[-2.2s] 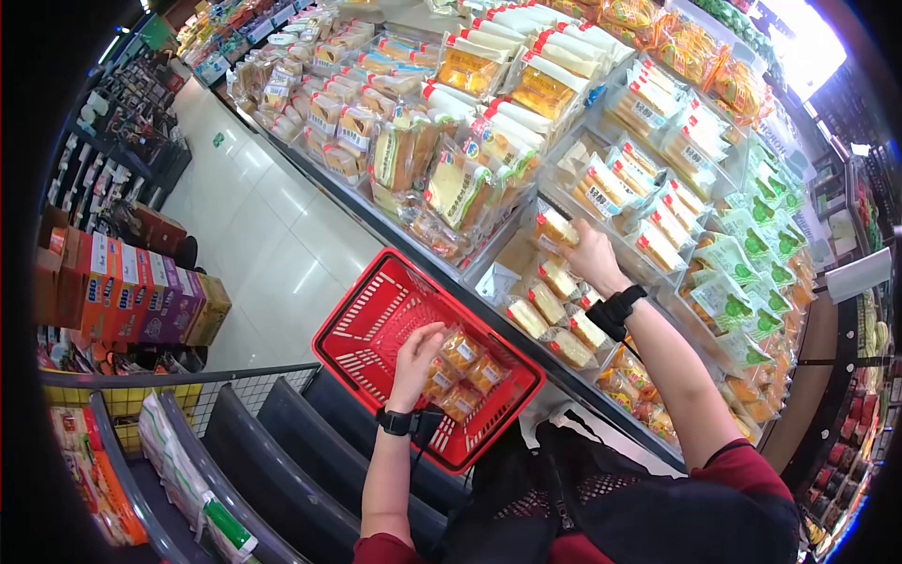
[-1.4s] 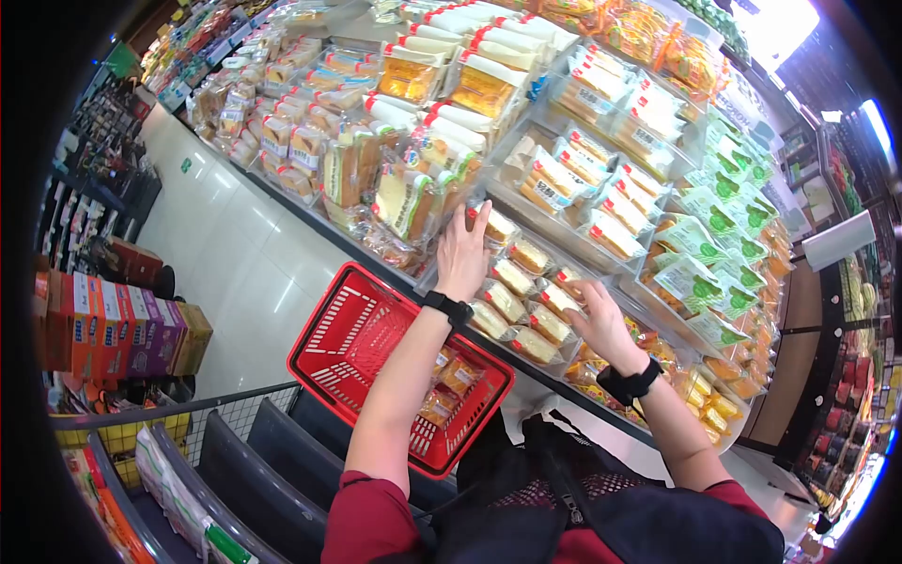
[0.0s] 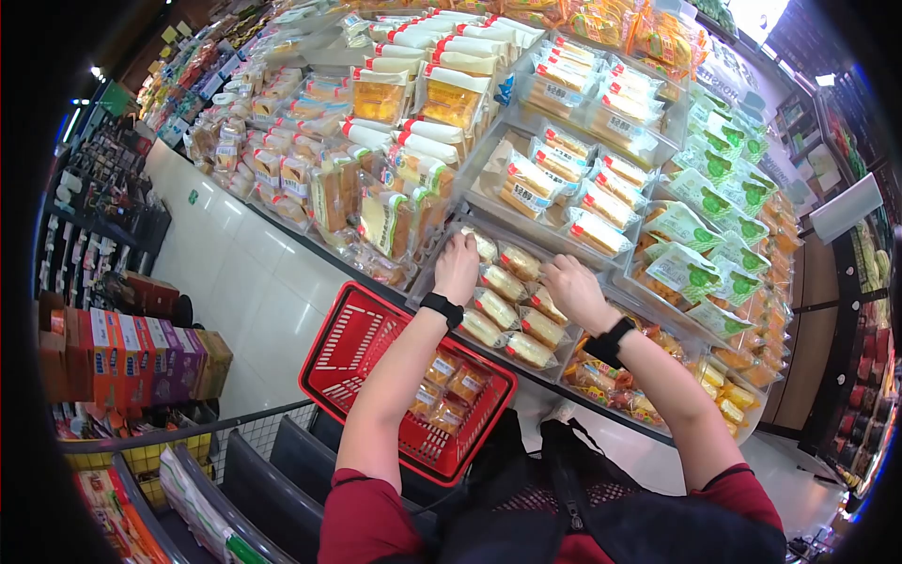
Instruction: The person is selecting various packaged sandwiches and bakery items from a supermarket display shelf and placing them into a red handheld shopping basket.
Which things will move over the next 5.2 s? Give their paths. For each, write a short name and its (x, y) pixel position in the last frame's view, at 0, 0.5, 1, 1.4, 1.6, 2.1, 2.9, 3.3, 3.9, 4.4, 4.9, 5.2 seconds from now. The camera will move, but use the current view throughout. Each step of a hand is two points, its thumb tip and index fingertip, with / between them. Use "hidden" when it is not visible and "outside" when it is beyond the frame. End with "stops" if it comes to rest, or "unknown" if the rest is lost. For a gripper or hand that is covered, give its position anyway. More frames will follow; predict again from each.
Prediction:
wrapped golden cake with red-and-white label: (441, 368) (441, 368) (441, 368) (441, 368) (441, 368) (433, 386) (496, 401) (483, 335) (476, 278) (466, 283) (462, 275) (465, 268)
left hand: (466, 255)/(467, 234) (464, 272)/(468, 245) (429, 402)/(422, 395) (440, 380)/(414, 371) (437, 376)/(415, 358) (452, 397)/(431, 383) (470, 411)/(477, 377) (423, 416)/(421, 383) unknown
right hand: (550, 282)/(549, 277) (632, 352)/(630, 344) (652, 388)/(651, 380) (660, 400)/(659, 395) (666, 405)/(666, 399) (645, 396)/(643, 391) (509, 398)/(508, 365) (492, 340)/(492, 316) (477, 288)/(487, 260) (491, 297)/(485, 264) (509, 309)/(515, 290) (521, 305)/(524, 300)

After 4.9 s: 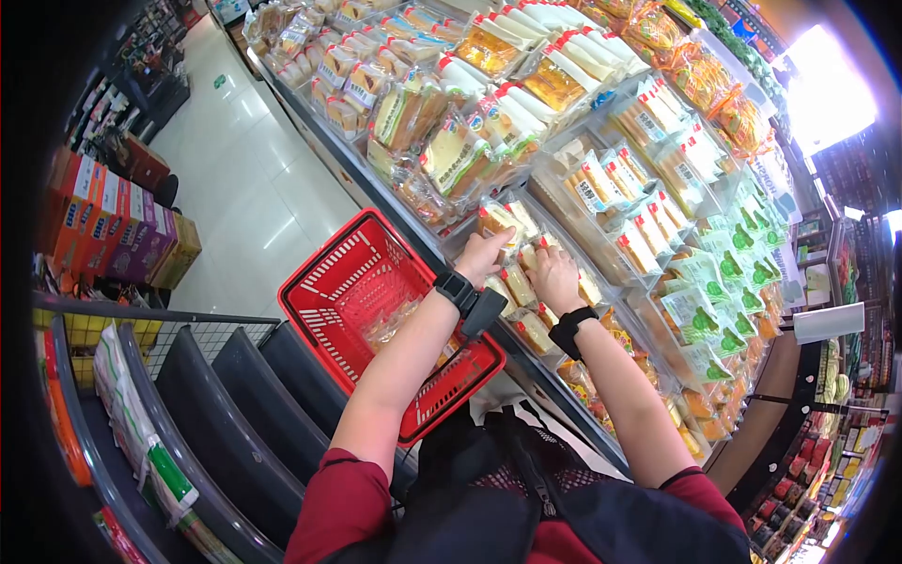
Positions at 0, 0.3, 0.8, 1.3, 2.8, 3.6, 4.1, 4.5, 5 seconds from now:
wrapped golden cake with red-and-white label: hidden hidden hidden hidden (444, 346) (485, 366) (516, 365) (504, 243) (491, 253)
left hand: (510, 228)/(497, 231) (510, 216)/(507, 223) (509, 219)/(504, 228) (505, 226)/(498, 233) (451, 362)/(440, 345) (450, 372)/(459, 344) (485, 365)/(496, 343) (455, 321)/(456, 302) (494, 264)/(464, 231)
right hand: (528, 272)/(540, 257) (541, 273)/(545, 269) (525, 254)/(529, 245) (532, 266)/(531, 257) (639, 398)/(641, 390) (576, 362)/(571, 342) (526, 367)/(523, 339) (518, 250)/(524, 237) (507, 272)/(524, 247)

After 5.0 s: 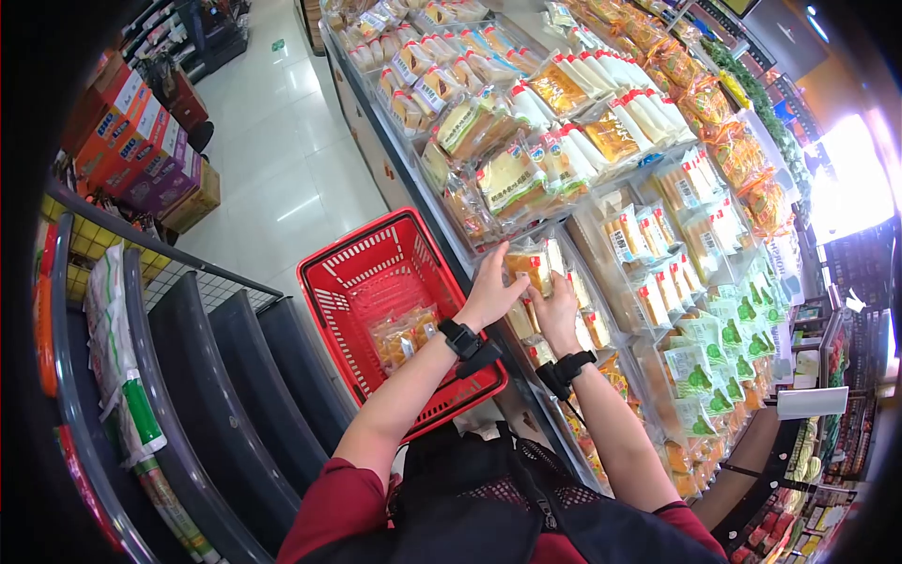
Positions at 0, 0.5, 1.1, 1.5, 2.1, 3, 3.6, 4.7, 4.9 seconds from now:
left hand: (524, 279)/(502, 242) (529, 281)/(509, 251) (529, 273)/(507, 235) (519, 275)/(519, 242) (524, 281)/(518, 243) (513, 285)/(524, 263) (511, 283)/(523, 271) (406, 352)/(383, 342) (414, 353)/(393, 348)
right hand: (532, 290)/(552, 270) (535, 287)/(549, 272) (531, 287)/(539, 258) (540, 299)/(549, 288) (551, 303)/(555, 300) (542, 279)/(550, 283) (551, 274)/(562, 269) (557, 344)/(561, 319) (581, 364)/(584, 344)

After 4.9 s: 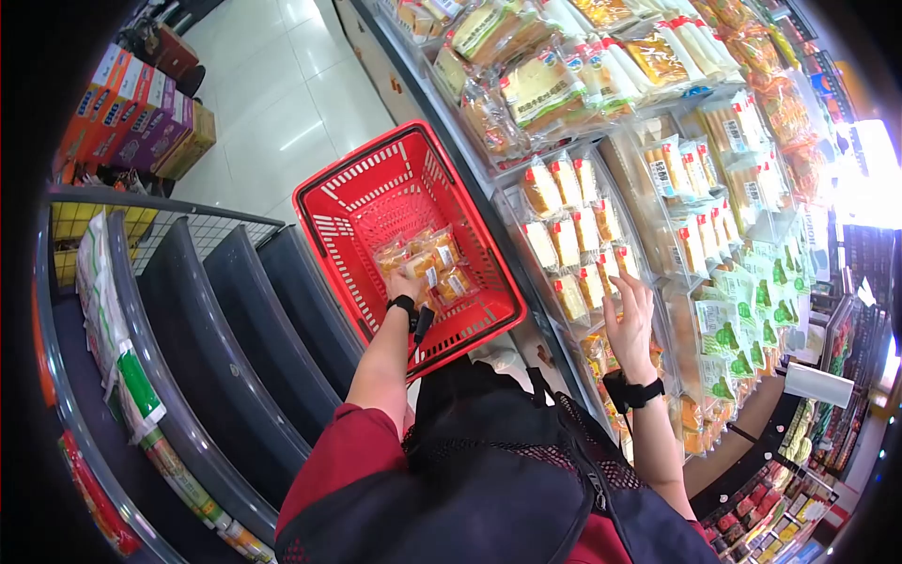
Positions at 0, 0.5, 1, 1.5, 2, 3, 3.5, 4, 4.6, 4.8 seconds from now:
wrapped golden cake with red-and-white label: (541, 189) (541, 189) (541, 189) (541, 189) (541, 189) (541, 189) (541, 189) (541, 189) (541, 189) (552, 150)
wrapped golden cake with red-and-white label: (417, 265) (455, 267) (538, 270) (537, 183) (541, 177) (555, 164) (558, 165) (573, 172) (539, 172) (539, 171)
left hand: (424, 278)/(401, 273) (437, 269)/(432, 258) (505, 262)/(519, 245) (450, 247)/(460, 237) (542, 188)/(535, 145) (552, 160)/(552, 137) (561, 162)/(553, 144) (573, 175)/(576, 147) (527, 188)/(541, 164) (528, 185)/(541, 163)
right hand: (610, 300)/(614, 278) (590, 300)/(595, 279) (542, 287)/(556, 248) (531, 203)/(556, 171) (541, 206)/(556, 181) (571, 249)/(572, 253) (577, 250)/(579, 252) (586, 253)/(587, 252) (573, 238)/(580, 231) (576, 175)/(585, 164)

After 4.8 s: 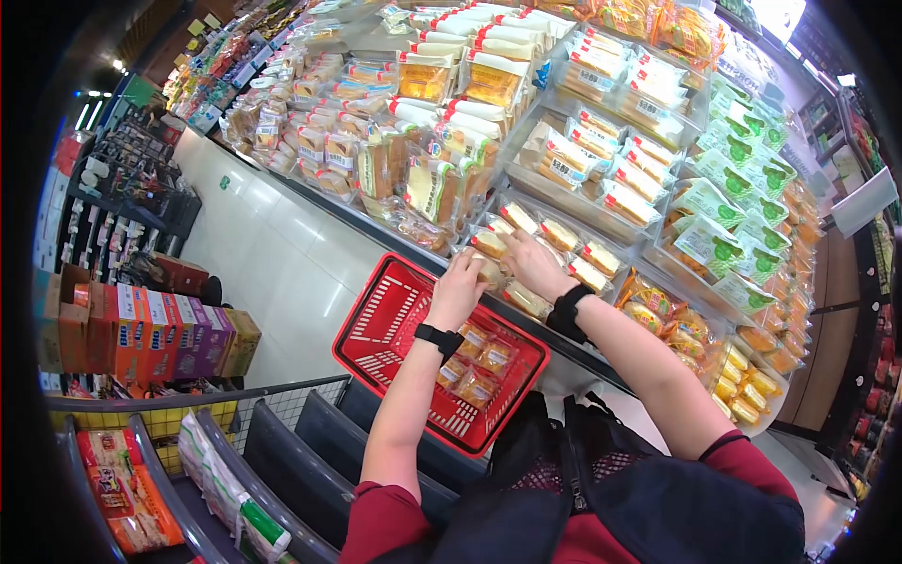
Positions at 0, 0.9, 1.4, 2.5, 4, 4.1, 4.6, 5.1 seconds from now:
left hand: (483, 286)/(480, 265) (499, 267)/(495, 241) (490, 260)/(497, 247) (508, 273)/(506, 248) (447, 409)/(413, 401) (442, 421)/(410, 415) (452, 408)/(429, 400) (443, 368)/(425, 354)
right hand: (507, 257)/(509, 243) (534, 280)/(541, 269) (533, 275)/(537, 277) (639, 343)/(642, 334) (710, 402)/(722, 385) (710, 404)/(722, 387) (709, 394)/(722, 379) (707, 386)/(723, 374)

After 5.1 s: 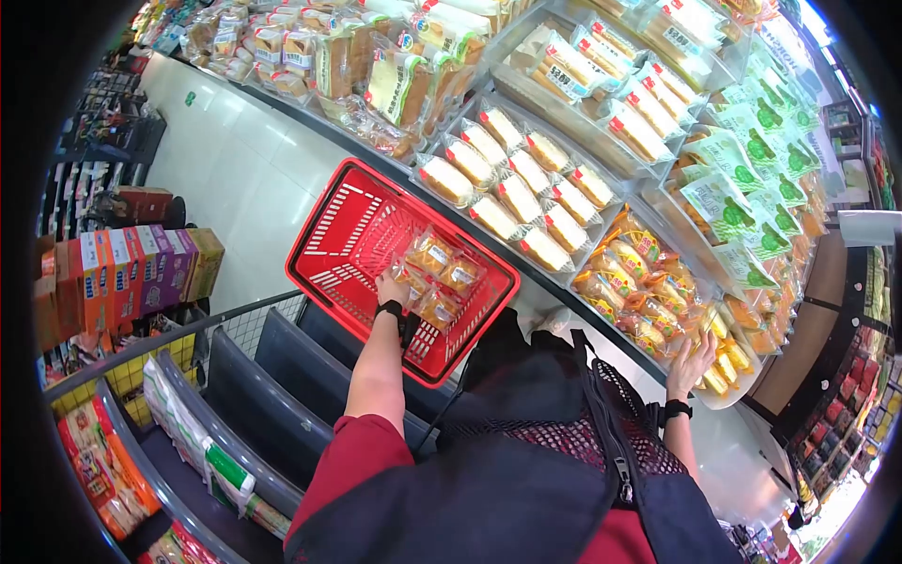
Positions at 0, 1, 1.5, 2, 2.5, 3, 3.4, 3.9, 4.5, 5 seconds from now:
wrapped golden cake with red-and-white label: (445, 179) (445, 179) (445, 179) (445, 179) (445, 179) (456, 165) (456, 163) (596, 163) stops
left hand: (406, 284)/(388, 268) (488, 173)/(489, 141) (512, 174)/(520, 151) (454, 150)/(472, 124) (464, 143)/(465, 137) (485, 156)/(484, 146) (471, 132)/(471, 130) (594, 135)/(597, 131) (580, 180)/(612, 144) (466, 146)/(464, 121)
right hand: (686, 340)/(704, 331) (690, 331)/(704, 323) (694, 322)/(707, 316) (695, 325)/(702, 320) (695, 327)/(701, 323) (693, 327)/(699, 323) (695, 326)/(701, 322) (694, 324)/(699, 322) (693, 327)/(697, 324) (693, 332)/(697, 327)

